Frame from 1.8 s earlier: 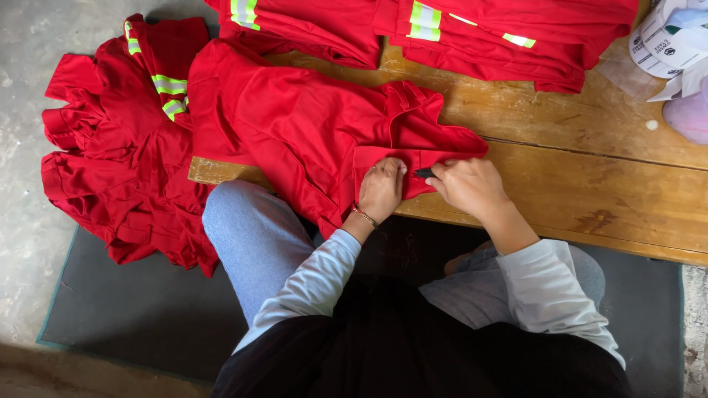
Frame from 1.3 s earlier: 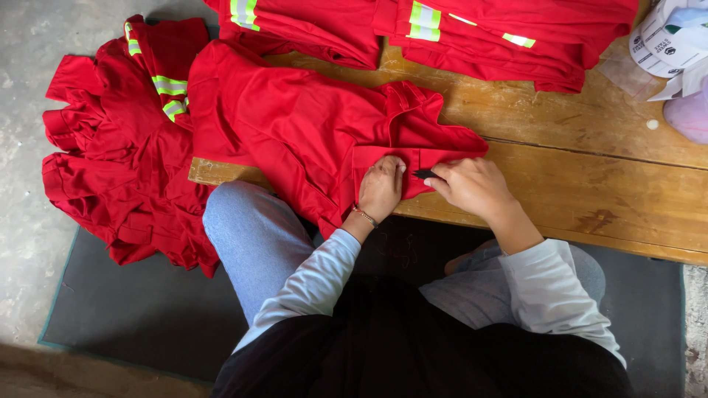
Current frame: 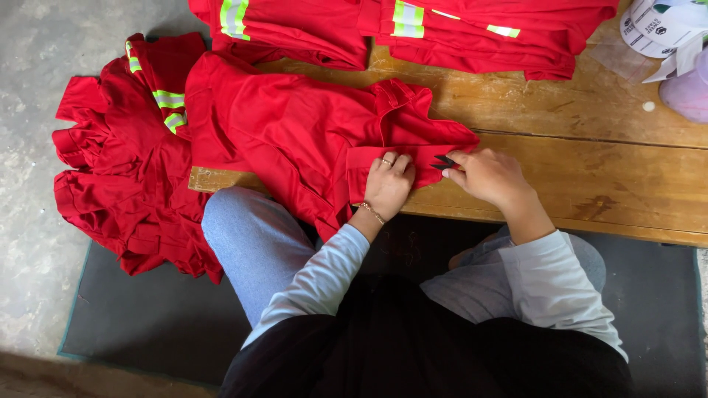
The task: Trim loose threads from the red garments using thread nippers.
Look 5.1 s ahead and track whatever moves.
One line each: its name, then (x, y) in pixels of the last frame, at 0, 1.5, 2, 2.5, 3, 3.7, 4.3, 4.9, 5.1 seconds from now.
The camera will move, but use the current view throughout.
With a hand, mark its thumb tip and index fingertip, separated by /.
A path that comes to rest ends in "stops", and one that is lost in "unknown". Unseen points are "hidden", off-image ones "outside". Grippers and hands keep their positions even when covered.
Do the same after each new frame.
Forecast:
black and red thread nippers: (448, 163) (422, 166) (422, 165) (472, 136) (494, 126) (440, 156) (449, 172) (439, 166) (433, 164)
left hand: (411, 174)/(414, 168) (405, 159)/(406, 157) (400, 153)/(402, 152) (400, 179)/(396, 161) (401, 141)/(392, 123) (338, 140)/(356, 122) (407, 170)/(410, 145) (411, 166)/(404, 165) (405, 167)/(401, 166)
right hand: (450, 172)/(449, 160) (425, 177)/(434, 167) (421, 175)/(431, 167) (472, 148)/(473, 135) (485, 128)/(494, 127) (456, 153)/(449, 144) (455, 170)/(451, 167) (433, 179)/(439, 158) (434, 176)/(438, 159)

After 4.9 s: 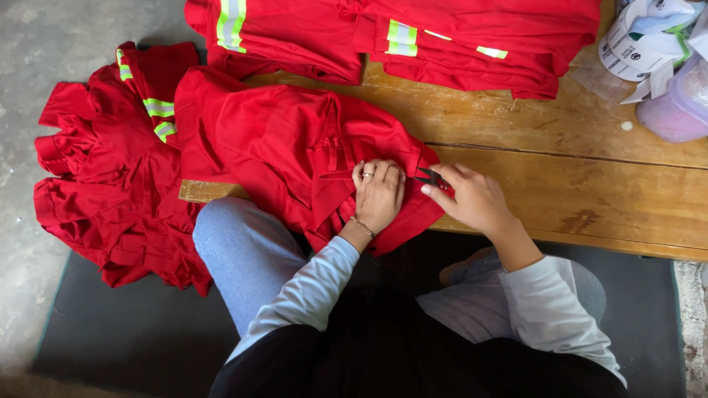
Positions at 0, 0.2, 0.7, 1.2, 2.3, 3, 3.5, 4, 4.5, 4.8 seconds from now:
black and red thread nippers: (433, 178) (427, 176) (412, 181) (414, 172) (378, 176) (375, 188) (369, 187) (369, 186) (476, 125) (463, 154)
left hand: (405, 178)/(398, 177) (399, 179)/(395, 178) (400, 181)/(392, 181) (367, 161)/(368, 162) (358, 171)/(361, 179) (358, 198)/(364, 199) (360, 198)/(366, 201) (363, 200)/(370, 203) (436, 246)/(439, 218) (398, 177)/(410, 144)
right hand: (427, 190)/(432, 170) (428, 187)/(431, 171) (417, 189)/(422, 178) (414, 184)/(414, 159) (384, 189)/(382, 167) (382, 199)/(391, 185) (375, 199)/(387, 188) (375, 197)/(387, 189) (477, 125)/(470, 137) (443, 181)/(455, 154)

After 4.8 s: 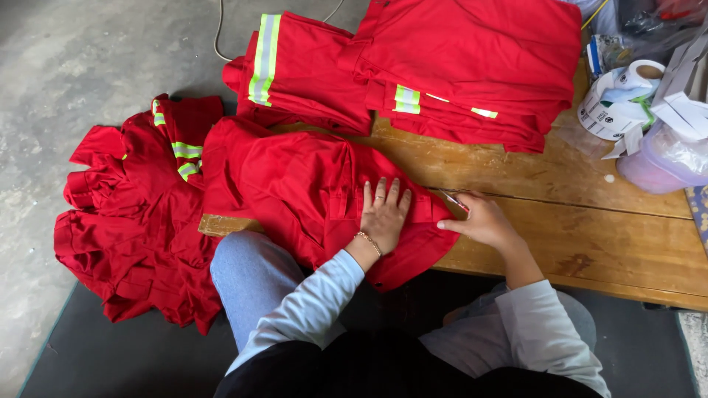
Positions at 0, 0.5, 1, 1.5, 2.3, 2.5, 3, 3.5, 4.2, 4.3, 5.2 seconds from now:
black and red thread nippers: (456, 202) (455, 175) (427, 200) (413, 228) (420, 229) (427, 223) (402, 225) (396, 218) (405, 209) (413, 201) (433, 200)
red work trousers: (321, 196) (311, 185) (310, 189) (304, 194) (304, 190) (303, 192) (301, 193) (298, 191) (296, 190) (295, 189) (308, 186)
left hand: (396, 222)/(408, 192) (358, 169)/(376, 151) (350, 205)/(368, 187) (340, 228)/(348, 211) (402, 207)/(398, 207) (409, 209)/(402, 207) (386, 209)/(380, 214) (383, 204)/(383, 212) (386, 217)/(382, 225) (399, 237)/(392, 246) (373, 222)/(378, 194)
right hand: (439, 227)/(449, 202) (474, 190)/(473, 180) (436, 220)/(425, 184) (433, 223)/(412, 213) (431, 237)/(420, 222) (433, 232)/(429, 216) (402, 234)/(405, 222) (398, 226)/(404, 220) (404, 216)/(414, 211) (411, 210)/(421, 205) (430, 209)/(433, 196)

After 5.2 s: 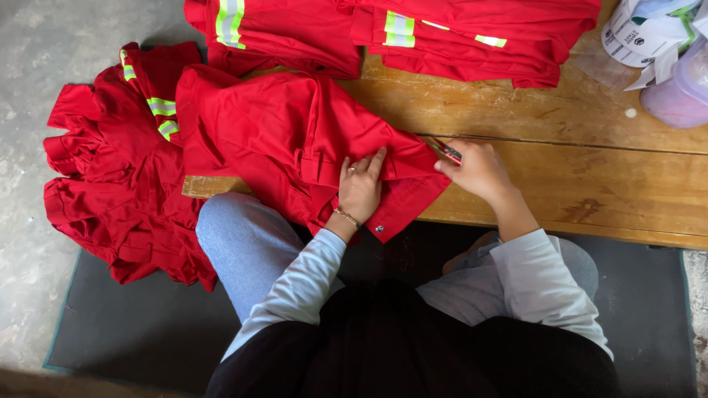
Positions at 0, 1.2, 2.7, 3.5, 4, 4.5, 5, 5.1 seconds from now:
black and red thread nippers: (445, 151) (471, 126) (462, 129) (461, 124) (460, 134) (482, 134) (471, 148) (477, 143)
red work trousers: (304, 144) (309, 142) (311, 145) (321, 146) (318, 161) (323, 157) stops
left hand: (378, 179)/(383, 148) (388, 187)/(386, 188) (342, 147)/(341, 122) (439, 210)/(430, 181) (435, 209)/(424, 192) (412, 174)/(409, 166) (435, 193)/(434, 171) (435, 194)/(434, 172)
right hand: (440, 162)/(444, 147) (466, 134)/(478, 129) (460, 140)/(470, 128) (454, 130)/(462, 110) (462, 145)/(462, 138) (484, 142)/(488, 143) (475, 158)/(474, 156) (481, 152)/(481, 151)

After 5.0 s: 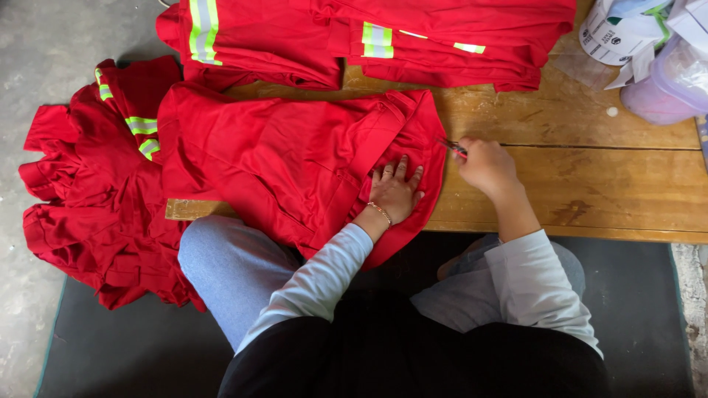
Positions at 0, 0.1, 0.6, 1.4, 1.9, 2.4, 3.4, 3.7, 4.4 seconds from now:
black and red thread nippers: (455, 147) (460, 141) (462, 136) (461, 155) (460, 155) (460, 160) (481, 141) (453, 160) (422, 151)
left hand: (422, 193)/(420, 171) (422, 195)/(420, 172) (421, 174)/(421, 167) (459, 197)/(443, 167) (458, 197)/(444, 167) (456, 198)/(442, 167) (434, 152)/(455, 126) (438, 151)/(438, 149) (392, 174)/(396, 168)
right hand: (459, 157)/(459, 155) (465, 150)/(465, 149) (448, 144)/(461, 136) (469, 164)/(468, 155) (467, 158)/(471, 160) (469, 165)/(469, 163) (453, 156)/(467, 145) (430, 179)/(442, 157) (418, 155)/(412, 144)

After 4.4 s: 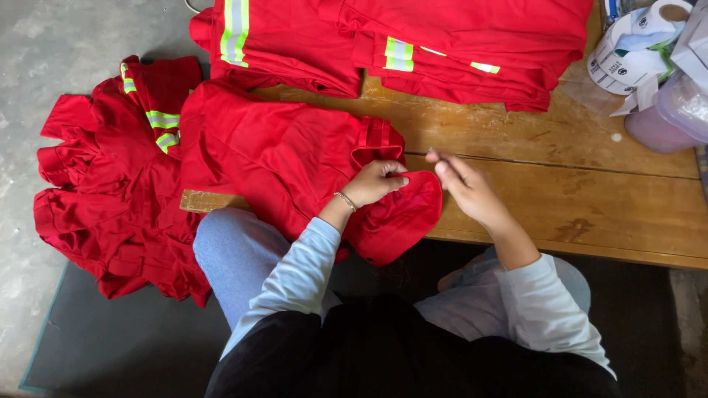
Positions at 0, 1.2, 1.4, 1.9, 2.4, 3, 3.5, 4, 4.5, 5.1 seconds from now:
black and red thread nippers: (439, 160) (439, 167) (435, 164) (478, 145) (472, 165) (430, 193) (402, 195) (396, 184) stops
red work trousers: (308, 163) (313, 164) (314, 161) (327, 162) (324, 160) (324, 165) (319, 165) stops
left hand: (405, 182)/(409, 177) (381, 164)/(373, 144) (403, 161)/(382, 123) (357, 154)/(371, 140) (381, 220)/(370, 203) (388, 179)/(384, 179) (383, 179)/(384, 179) (380, 179)/(381, 178) (383, 182)/(383, 181) (380, 181)/(379, 176)
right hand: (435, 163)/(429, 153) (419, 181)/(435, 150) (429, 174)/(433, 149) (487, 159)/(487, 143) (479, 178)/(478, 163) (429, 202)/(428, 182) (403, 201)/(398, 186) (404, 191)/(398, 179) stops

